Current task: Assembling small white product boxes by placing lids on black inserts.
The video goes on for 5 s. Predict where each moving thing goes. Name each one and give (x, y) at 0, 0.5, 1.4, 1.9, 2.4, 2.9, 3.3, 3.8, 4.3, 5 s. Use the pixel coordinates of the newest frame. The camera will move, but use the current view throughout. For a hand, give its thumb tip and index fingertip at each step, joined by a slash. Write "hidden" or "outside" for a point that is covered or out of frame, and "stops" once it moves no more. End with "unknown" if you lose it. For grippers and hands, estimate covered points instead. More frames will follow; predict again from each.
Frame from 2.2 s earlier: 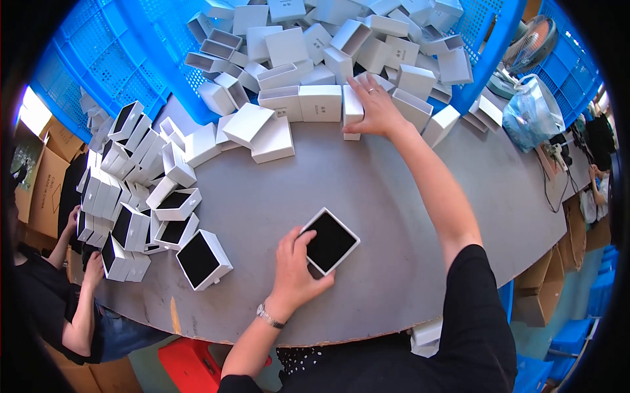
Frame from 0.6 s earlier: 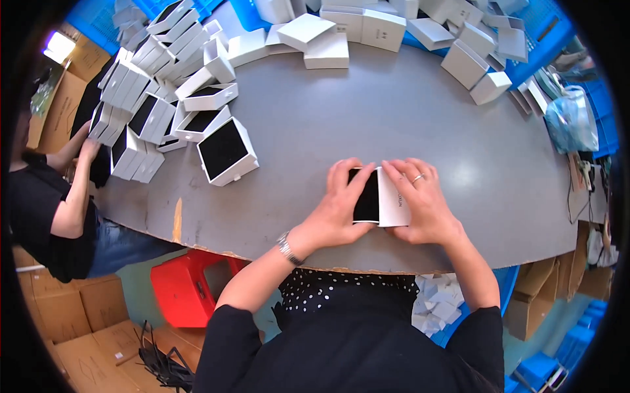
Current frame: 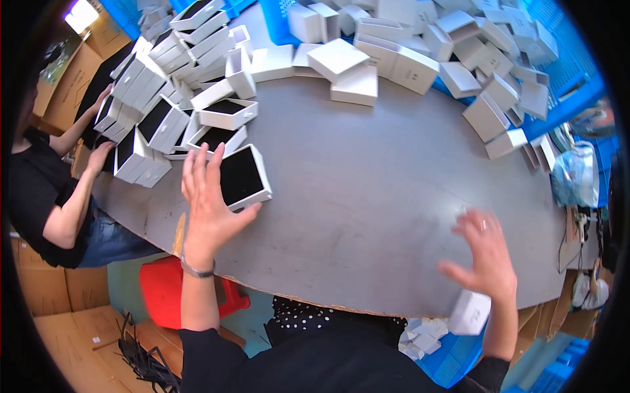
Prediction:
white tray with black insert: (242, 176) (239, 178) (351, 220) (370, 265) hidden hidden hidden hidden hidden hidden
white box sleeve: (338, 59) (331, 60) (420, 242) (402, 265) (390, 280) (506, 305) stops
white tray with black insert: hidden hidden (243, 183) (243, 183) (243, 183) (280, 214) (259, 215) (354, 228) (355, 235) (363, 248)
white box sleeve: (355, 85) (355, 85) (355, 85) (355, 85) (355, 85) (347, 89) (433, 210) (394, 207) (391, 222) (393, 238)
left hand: (252, 207)/(229, 153) (250, 208)/(235, 164) (364, 243)/(331, 196) (351, 281)/(381, 241) (366, 254)/(360, 204) (305, 236)/(292, 217) (275, 240)/(264, 217) (344, 249)/(347, 228) (339, 255)/(346, 236) (349, 268)/(370, 233)
right hand: (442, 259)/(452, 214) (363, 67)/(352, 57) (411, 268)/(405, 233) (405, 285)/(395, 240) (404, 298)/(392, 258) (344, 110)/(350, 63) (442, 241)/(457, 175) (399, 239)/(407, 194) (386, 249)/(398, 206) (398, 262)/(400, 227)

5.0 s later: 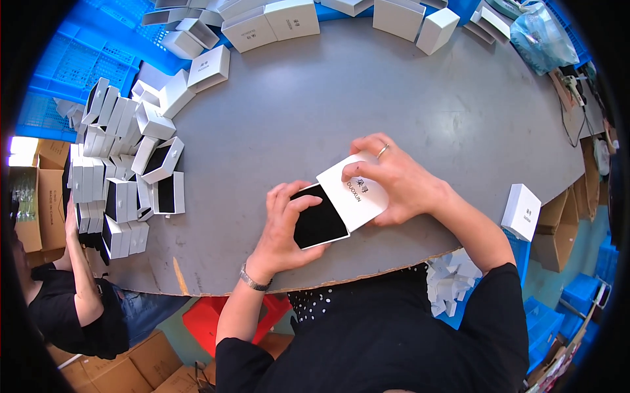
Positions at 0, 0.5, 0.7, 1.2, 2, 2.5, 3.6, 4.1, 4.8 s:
white box sleeve: (354, 191) (359, 199) (359, 202) (359, 203) (363, 209) (496, 227) hidden hidden hidden
white tray with black insert: (168, 194) (168, 194) (168, 194) (168, 194) (168, 194) (216, 196) (313, 221) (300, 229) hidden
white box sleeve: (398, 17) (398, 17) (398, 17) (398, 17) (398, 17) (398, 17) (353, 204) (343, 217) (494, 212)
white tray with black insert: (162, 159) (162, 159) (162, 159) (162, 159) (162, 159) (162, 159) (162, 159) (162, 159) (189, 152)
left hand: (324, 240)/(319, 199) (325, 247)/(320, 201) (325, 249)/(317, 202) (322, 243)/(312, 198) (362, 229)/(331, 158) (237, 218)/(217, 214) (320, 244)/(308, 210) (315, 250)/(286, 188) (210, 162)/(195, 153)
right hand: (371, 214)/(347, 179) (379, 218)/(354, 185) (379, 223)/(355, 190) (374, 225)/(358, 189) (373, 237)/(347, 202) (426, 59)/(431, 19) (374, 222)/(350, 200) (362, 238)/(333, 220) (451, 76)/(461, 37)

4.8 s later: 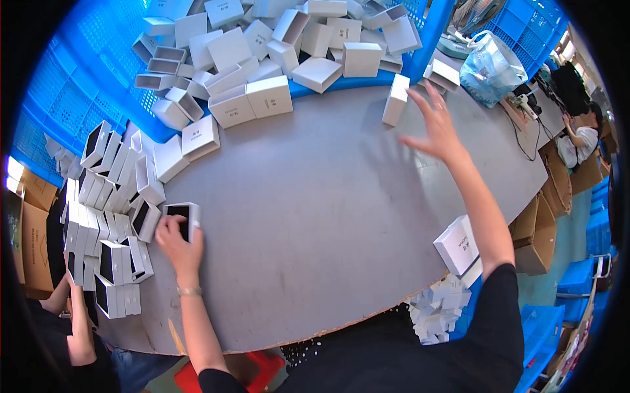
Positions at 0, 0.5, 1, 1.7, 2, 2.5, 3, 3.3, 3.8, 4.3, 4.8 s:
white tray with black insert: (180, 222) (236, 274) (247, 291) (289, 302) (288, 306) hidden hidden hidden hidden hidden hidden
white box sleeve: (396, 99) (396, 99) (337, 279) (327, 284) (321, 288) (323, 289) hidden hidden hidden hidden hidden
white tray with black insert: (145, 220) (145, 220) (145, 220) (145, 220) (145, 220) (145, 220) (159, 229) (202, 265) (206, 271) (253, 299) hidden
white box sleeve: (201, 138) (201, 138) (201, 138) (201, 138) (201, 138) (201, 138) (201, 138) (199, 145) (241, 240) (281, 277) (409, 280)
left hand: (197, 232)/(184, 223) (269, 295)/(249, 294) (264, 306)/(247, 311) (299, 315)/(281, 309) (302, 315)/(266, 275) (323, 301)/(286, 252) (187, 240)/(174, 227) (237, 280)/(226, 267) (238, 285)/(223, 272) (282, 304)/(258, 274) (152, 270)/(120, 261)
right hand: (406, 136)/(412, 99) (365, 214)/(354, 189) (364, 290)/(332, 261) (339, 294)/(306, 261) (335, 300)/(299, 266) (338, 304)/(305, 271) (321, 187)/(299, 166) (228, 177)/(219, 150) (273, 249)/(242, 231) (307, 286)/(279, 271) (393, 274)/(373, 244)

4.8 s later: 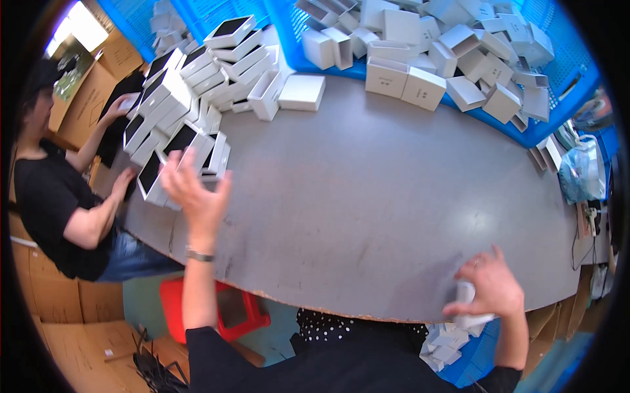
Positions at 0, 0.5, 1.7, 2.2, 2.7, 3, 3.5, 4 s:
white tray with black insert: (185, 143) (270, 198) (360, 254) hidden hidden hidden hidden hidden
white box sleeve: (387, 78) (374, 98) (397, 250) (376, 263) (509, 289) stops
white tray with black insert: hidden (190, 154) (190, 154) (190, 154) (189, 153) (206, 148) (336, 234) (335, 246)
white box sleeve: (423, 89) (423, 89) (423, 89) (423, 89) (423, 89) (416, 93) (394, 223) (396, 248)
left hand: (226, 179)/(197, 152) (253, 225)/(262, 214) (345, 275)/(346, 251) (384, 261)/(361, 212) (212, 171)/(192, 151) (217, 171)/(214, 165) (332, 268)/(318, 260) (338, 271)/(322, 259)
right hand: (451, 296)/(449, 262) (397, 112)/(398, 103) (402, 265)/(386, 223) (385, 277)/(368, 232) (449, 220)/(449, 186) (417, 100)/(422, 78) (397, 247)/(395, 198) (402, 275)/(389, 234)

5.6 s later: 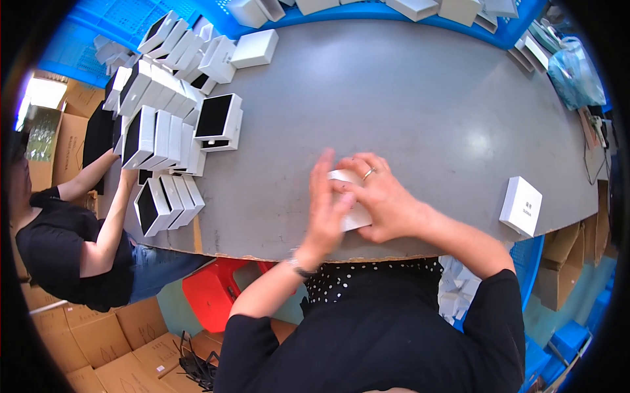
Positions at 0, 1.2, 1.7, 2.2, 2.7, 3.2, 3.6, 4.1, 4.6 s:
white tray with black insert: (217, 116) (247, 116) (364, 146) (339, 188) (329, 200) (362, 200) (361, 193) hidden hidden
white box sleeve: hidden (455, 47) (421, 151) (410, 178) (423, 175) (400, 191) (391, 189) hidden hidden
white tray with black insert: (222, 141) (222, 141) (222, 141) (222, 141) (222, 141) (222, 141) (222, 141) (234, 120) (295, 155)
white box sleeve: hidden (413, 9) (413, 9) (413, 9) (413, 9) (413, 9) (413, 9) (413, 9) (385, 81)
left hand: (350, 199)/(322, 151) (259, 153)/(239, 134) (364, 180)/(356, 148) (343, 216)/(331, 188) (339, 224)/(327, 197) (363, 225)/(360, 200) (397, 229)/(365, 159) (270, 147)/(251, 127) (328, 197)/(308, 182)
right hand: (366, 217)/(335, 179) (460, 67)/(462, 43) (424, 179)/(413, 140) (408, 218)/(388, 168) (426, 224)/(410, 167) (397, 219)/(391, 158) (390, 218)/(373, 167) (447, 110)/(449, 70) (405, 83)/(418, 98)

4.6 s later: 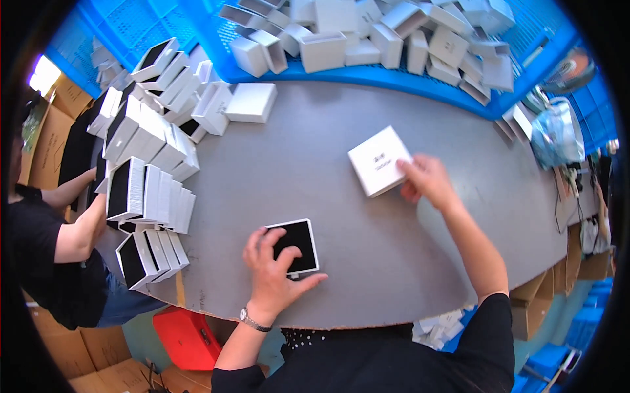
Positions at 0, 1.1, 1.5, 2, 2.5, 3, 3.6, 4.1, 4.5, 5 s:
white tray with black insert: (292, 248) (321, 274) (315, 278) hidden hidden hidden hidden hidden hidden hidden
white box sleeve: (380, 161) (363, 277) (345, 284) (485, 309) hidden hidden hidden hidden hidden hidden
white box sleeve: (251, 102) (251, 102) (251, 102) (250, 103) (290, 176) (340, 208) (292, 223) (285, 221) (393, 207) (387, 261)
white box sleeve: (323, 52) (323, 52) (323, 52) (323, 52) (356, 115) (404, 259) (436, 267) (442, 336) stops
white tray with black insert: (135, 260) (135, 260) (135, 260) (135, 260) (135, 260) (135, 260) (135, 260) (137, 255) (280, 270) (303, 271)
white tray with black insert: hidden hidden hidden hidden hidden hidden hidden (163, 241) (222, 244) (249, 246)
white tray with black insert: hidden hidden hidden hidden hidden hidden hidden (175, 235) (190, 238) (190, 238)
left hand: (312, 269)/(295, 257) (316, 290)/(310, 270) (332, 281)/(307, 228) (265, 126)/(245, 99) (282, 186)/(277, 171) (331, 234)/(323, 180) (278, 258)/(285, 213) (161, 256)/(125, 249) (281, 285)/(276, 252) (311, 288)/(296, 268)
right hand: (397, 162)/(406, 175) (361, 274)/(339, 242) (343, 288)/(324, 255) (423, 224)/(417, 190) (361, 116)/(367, 111) (386, 252)/(387, 213) (421, 253)/(425, 218) (301, 238)/(278, 201) (393, 226)/(392, 184) (393, 278)/(380, 257)

